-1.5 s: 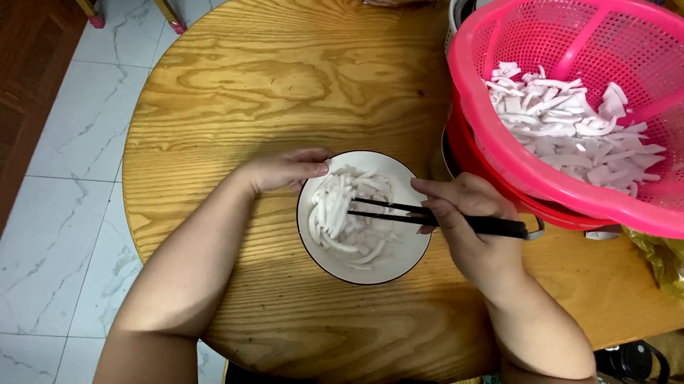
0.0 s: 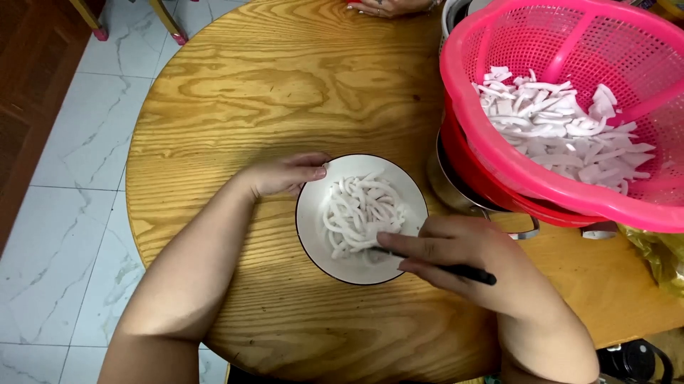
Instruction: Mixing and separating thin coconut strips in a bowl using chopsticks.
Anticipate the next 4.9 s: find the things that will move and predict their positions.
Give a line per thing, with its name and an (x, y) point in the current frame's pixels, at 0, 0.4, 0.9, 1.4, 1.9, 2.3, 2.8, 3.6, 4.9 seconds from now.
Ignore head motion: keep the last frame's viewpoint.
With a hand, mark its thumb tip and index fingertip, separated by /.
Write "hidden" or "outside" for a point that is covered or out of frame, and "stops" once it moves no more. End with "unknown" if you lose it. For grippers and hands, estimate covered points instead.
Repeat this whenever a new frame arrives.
pair of black chopsticks: (433, 263) (440, 221) (496, 256) (433, 208) (440, 220) (449, 224) (408, 235) (451, 217) (434, 224)
small portion of white coconut strips: (362, 215) (358, 219) (358, 223) (348, 222) stops
left hand: (327, 172)/(338, 176) (326, 173)/(338, 175) (326, 172)/(336, 177) (327, 171)/(336, 167) (329, 170)/(337, 165) (323, 173)/(337, 174) (324, 170)/(336, 161) (324, 172)/(338, 172) (325, 171)/(335, 162)
right hand: (405, 267)/(380, 239) (420, 236)/(406, 200) (477, 251)/(463, 196) (429, 187)/(421, 156) (427, 205)/(418, 167) (426, 211)/(417, 172) (400, 228)/(391, 199) (429, 204)/(419, 166) (421, 194)/(405, 170)

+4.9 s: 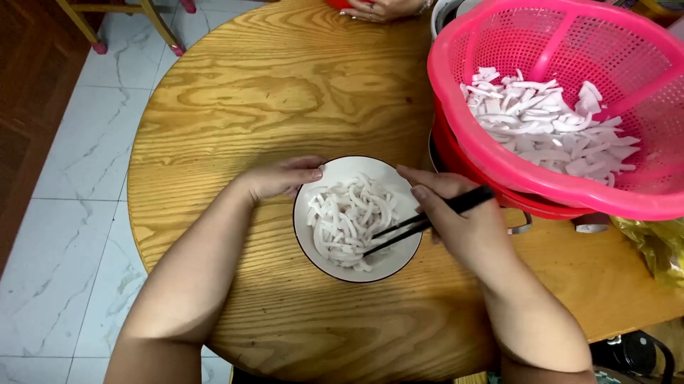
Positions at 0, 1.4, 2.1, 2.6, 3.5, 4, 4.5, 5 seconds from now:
pair of black chopsticks: (430, 219) (404, 231) (420, 239) (435, 210) (427, 225) (412, 261) (394, 225) (486, 279)
right hand: (416, 189)/(400, 168) (387, 247)/(372, 211) (400, 254)/(380, 220) (416, 195)/(404, 166) (404, 221)/(391, 188) (391, 282)/(362, 253) (369, 253)/(367, 220) (472, 316)/(451, 265)

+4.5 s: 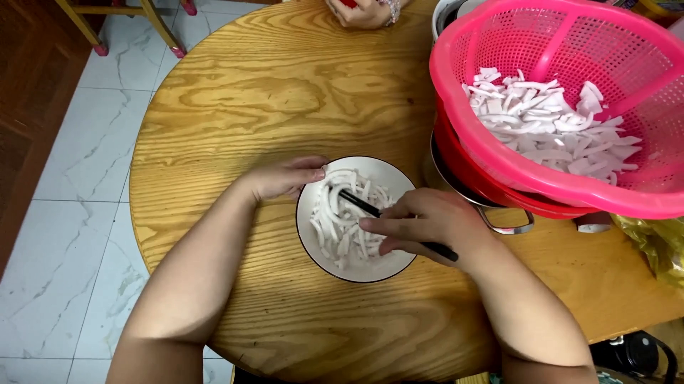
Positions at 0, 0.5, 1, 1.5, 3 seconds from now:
pair of black chopsticks: (399, 224) (494, 277) (443, 227) (429, 232) (468, 237)
right hand: (374, 251)/(371, 218) (479, 314)/(459, 263) (411, 239)/(399, 211) (414, 260)/(402, 219) (461, 231)/(447, 189)

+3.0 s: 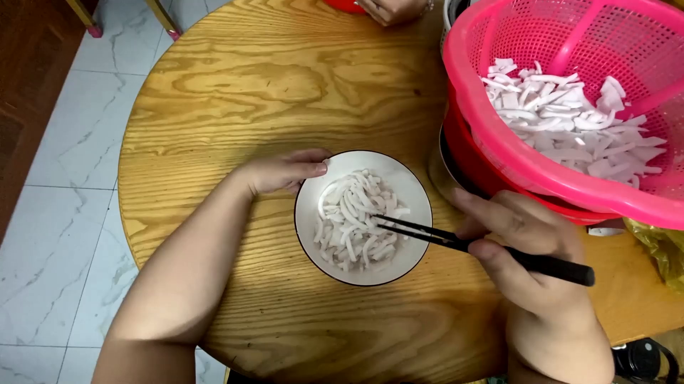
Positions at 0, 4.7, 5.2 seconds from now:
pair of black chopsticks: (483, 249) (310, 205) (298, 214)
small portion of white coconut strips: (358, 219) (394, 200) (400, 204)
left hand: (328, 170)/(338, 171) (342, 193)/(339, 204) (329, 214)/(324, 208)

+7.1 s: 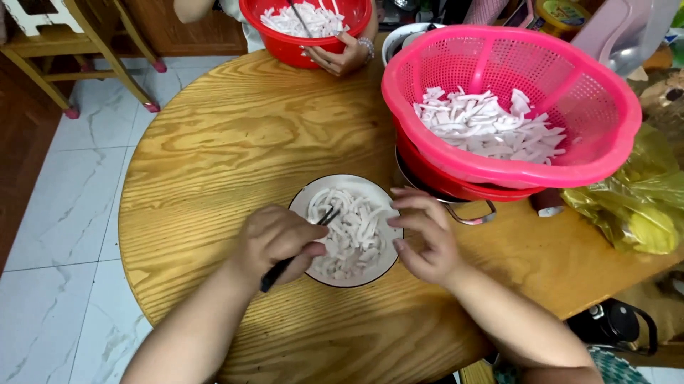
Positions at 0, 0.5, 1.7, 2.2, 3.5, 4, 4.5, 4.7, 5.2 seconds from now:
pair of black chopsticks: (299, 247) (306, 260) (316, 277) (319, 241) (314, 230) (283, 259) (315, 240) (310, 226) (301, 241)
white bowl with dark rim: (345, 230) (344, 229) (348, 218) stops
small portion of white coconut strips: (346, 230) (352, 216) (354, 203) (356, 205) (354, 208) (356, 205) (350, 210) stops
left hand: (327, 243)/(323, 232) (333, 254)/(339, 251) (348, 265)/(348, 259) (339, 248)/(338, 244) (335, 229)/(325, 228) (304, 252)/(299, 260) (338, 244)/(323, 239) (334, 232)/(320, 225) (324, 236)/(309, 247)
right hand: (397, 244)/(392, 226) (394, 211)/(390, 180) (403, 198)/(392, 184) (395, 191)/(378, 186) (398, 197)/(380, 180) (399, 201)/(379, 185) (398, 196)/(381, 180) stops

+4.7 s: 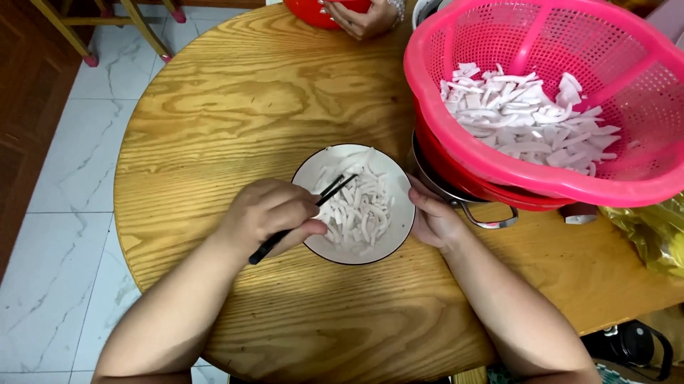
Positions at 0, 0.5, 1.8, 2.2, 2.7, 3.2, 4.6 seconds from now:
pair of black chopsticks: (302, 218) (286, 238) (265, 172) (268, 172) (276, 162) (294, 196) (254, 201)
left hand: (329, 227)/(314, 217) (312, 236)/(296, 244) (268, 139)/(275, 161) (248, 131)/(264, 156) (272, 132)/(280, 155) (301, 169)/(299, 185) (270, 177)/(260, 197)
right hand: (410, 189)/(393, 167) (409, 189)/(393, 166) (404, 201)/(390, 172) stops

